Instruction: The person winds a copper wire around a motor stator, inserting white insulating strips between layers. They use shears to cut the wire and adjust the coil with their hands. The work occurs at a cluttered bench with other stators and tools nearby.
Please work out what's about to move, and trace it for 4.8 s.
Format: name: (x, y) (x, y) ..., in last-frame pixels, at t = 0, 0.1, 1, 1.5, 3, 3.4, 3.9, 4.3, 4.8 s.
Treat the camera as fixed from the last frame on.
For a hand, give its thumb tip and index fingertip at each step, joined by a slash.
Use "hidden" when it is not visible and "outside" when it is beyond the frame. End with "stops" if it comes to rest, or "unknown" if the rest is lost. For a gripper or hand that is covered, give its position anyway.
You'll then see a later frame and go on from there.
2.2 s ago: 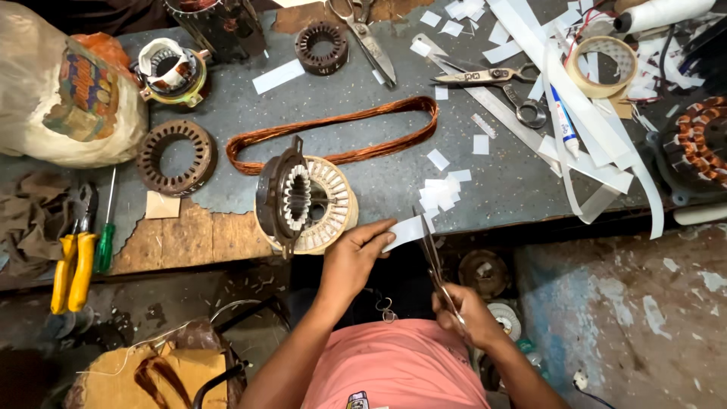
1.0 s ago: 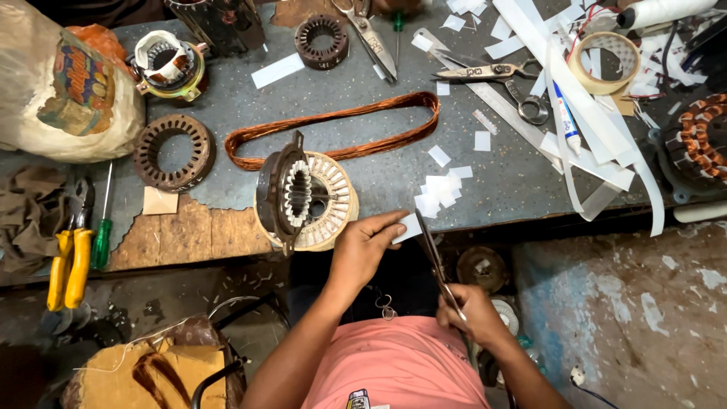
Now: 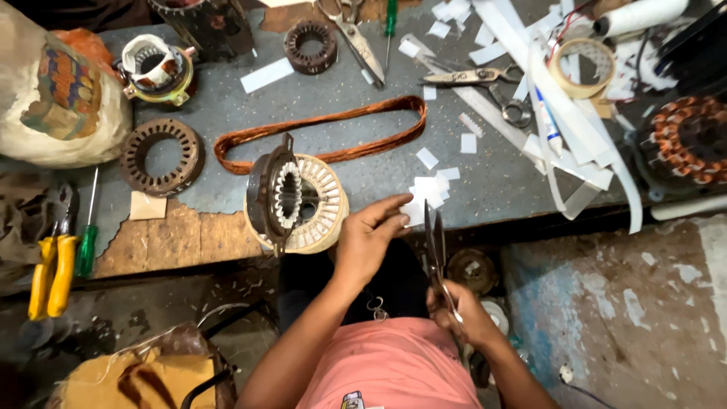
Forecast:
large steel shears: (437, 267) (441, 269) (466, 250) (464, 177) (207, 179) (207, 179) (207, 179) (207, 179) (423, 155)
white insulating strip: (413, 214) (428, 214) (440, 189) hidden hidden hidden hidden hidden hidden
copper wire coil: (321, 134) (321, 134) (321, 134) (321, 134) (307, 136) (316, 130) (328, 129) (338, 133) (341, 136)
left hand: (405, 218)/(409, 198) (422, 215)/(424, 193) (436, 191)/(436, 174) (436, 280)/(441, 243) (273, 41)/(275, 31) (308, 133)/(307, 126) (308, 125)/(311, 123) (307, 129)/(312, 127) (318, 133)/(317, 128)
right hand: (433, 314)/(432, 303) (429, 311)/(431, 300) (453, 291)/(456, 288) (496, 216)/(514, 203) (325, 116)/(327, 105) (323, 121)/(321, 109) (323, 98)/(326, 95) (447, 123)/(452, 114) (521, 217)/(527, 202)

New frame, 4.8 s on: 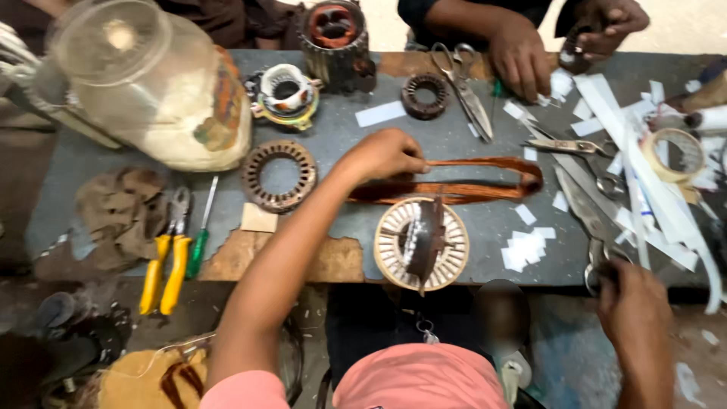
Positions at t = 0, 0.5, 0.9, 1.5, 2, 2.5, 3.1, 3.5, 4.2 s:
large steel shears: (593, 227) (619, 279) (495, 230) (522, 202) (610, 218) (623, 300) stops
copper wire coil: (445, 178) (444, 173) (450, 174) (454, 173) (446, 169) (399, 146) (385, 111) (363, 93) (299, 118)
left hand: (426, 172)/(420, 165) (426, 166)/(420, 157) (425, 163)/(427, 155) (427, 165)/(431, 158) (422, 160)/(425, 159) (382, 158)/(395, 130) (204, 199)/(212, 138) (220, 186)/(212, 143) (438, 93)/(419, 75)
right hand: (605, 283)/(612, 270) (630, 278)/(622, 264) (478, 266)/(515, 255) (516, 249)/(528, 237) (600, 246)/(619, 228) (466, 107)/(462, 84) (521, 13)/outside outside outside

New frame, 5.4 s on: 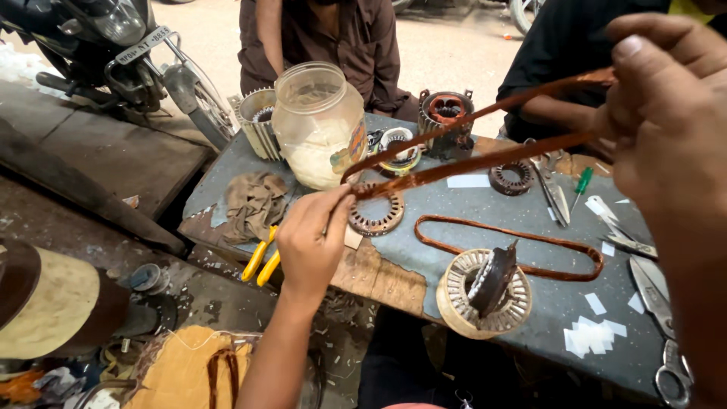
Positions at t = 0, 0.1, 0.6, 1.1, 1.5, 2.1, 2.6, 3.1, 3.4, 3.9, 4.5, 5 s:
copper wire coil: (477, 136) (483, 138) (495, 130) (448, 132) (454, 287) (398, 225) (352, 223) (362, 241) (364, 240) (388, 256) (482, 289) (479, 297)
dark flanged stator with white slot liners: (493, 281) (493, 281) (493, 281) (493, 281) (493, 281) (493, 281) (493, 281) (474, 285) (472, 284) (474, 286) (464, 281) (458, 280)
left hand: (355, 198)/(347, 184) (373, 203)/(354, 185) (278, 218)/(281, 205) (353, 223)/(316, 149) (440, 376)/(522, 268) (466, 284)/(488, 229) (417, 257)/(428, 214) (424, 285)/(441, 248) (426, 289)/(441, 253) (433, 293)/(448, 255) (414, 282)/(422, 265) (417, 289)/(439, 284)
right hand: (634, 52)/(624, 38) (630, 39)/(625, 21) (657, 38)/(642, 25) (545, 123)/(526, 112) (466, 385)/(442, 383) (528, 292)/(503, 258) (555, 318)/(580, 283) (485, 299)/(486, 274) (483, 300)/(479, 273) (492, 300)/(494, 281) (619, 329)/(605, 324) (653, 371)/(680, 357)

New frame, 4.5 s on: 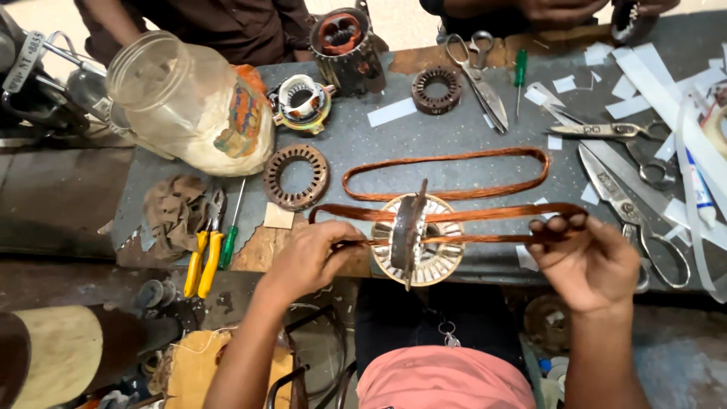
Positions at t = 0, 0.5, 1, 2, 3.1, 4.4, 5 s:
copper wire coil: (449, 225) (457, 231) (467, 224) (458, 229) (456, 224) (449, 239) (449, 239)
small white insulating piece: hidden hidden hidden hidden hidden (537, 274) (428, 313)
left hand: (357, 250)/(358, 231) (366, 254)/(385, 243) (360, 252)/(372, 241) (358, 248)/(362, 237) (368, 249)/(371, 236) (332, 356)/(371, 311) (416, 313)/(422, 295)
right hand: (597, 227)/(579, 226) (636, 265)/(665, 242) (429, 251)/(430, 235) (419, 260)/(421, 247) (421, 257)/(424, 250) (498, 303)/(517, 277) (437, 324)/(433, 298)

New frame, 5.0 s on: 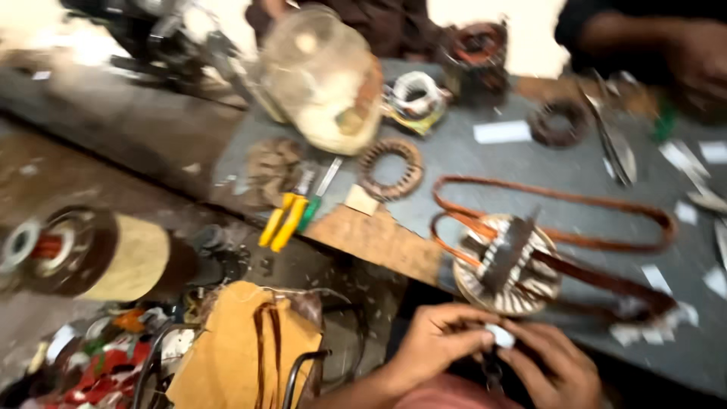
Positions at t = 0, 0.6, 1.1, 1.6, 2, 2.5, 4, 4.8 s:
copper wire coil: (557, 270) (557, 270) (558, 275) (555, 274) (558, 269) (563, 264) (598, 290) (591, 292)
small white insulating piece: (500, 336) (540, 304) (518, 285) (511, 280) hidden hidden hidden hidden
left hand: (490, 332)/(499, 316) (457, 288)/(464, 282) (467, 270)/(475, 257) (469, 271)/(475, 259) (410, 204)/(410, 160) (485, 232)/(504, 215) (478, 229)/(484, 217) (479, 230)/(489, 218)
right hand: (503, 350)/(507, 323) (541, 317)/(546, 304) (532, 291)/(535, 279) (515, 300)/(520, 278) (626, 301)/(653, 260) (551, 262)/(557, 243) (533, 260)/(540, 242) (542, 252)/(545, 239)

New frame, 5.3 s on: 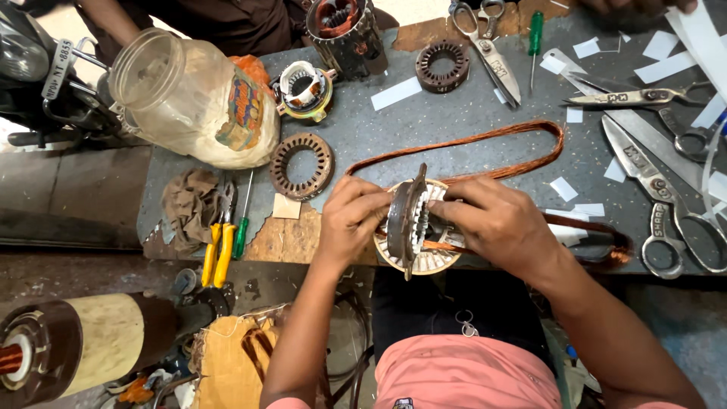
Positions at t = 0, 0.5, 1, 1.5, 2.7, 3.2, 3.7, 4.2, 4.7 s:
dark flanged stator with white slot liners: (407, 222) (407, 219) (407, 222) (406, 221) (406, 220) (423, 226) (423, 226) (423, 226) (429, 226)
small white insulating piece: hidden hidden hidden hidden hidden (572, 255) (484, 302) (450, 312) (453, 210)
left hand: (389, 205)/(389, 194) (387, 204)/(389, 193) (387, 206)/(388, 194) (387, 207)/(388, 196) (387, 208)/(387, 194) (385, 221)/(378, 196) (437, 328)/(435, 306) (437, 317)/(434, 302) (404, 214)/(402, 198)
right hand: (455, 214)/(434, 201) (433, 267)/(433, 236) (433, 266)/(430, 236) (434, 264)/(435, 225) (427, 274)/(448, 216) (524, 288)/(544, 247) (498, 313)/(503, 304) (459, 317)/(459, 303) (471, 218)/(463, 208)

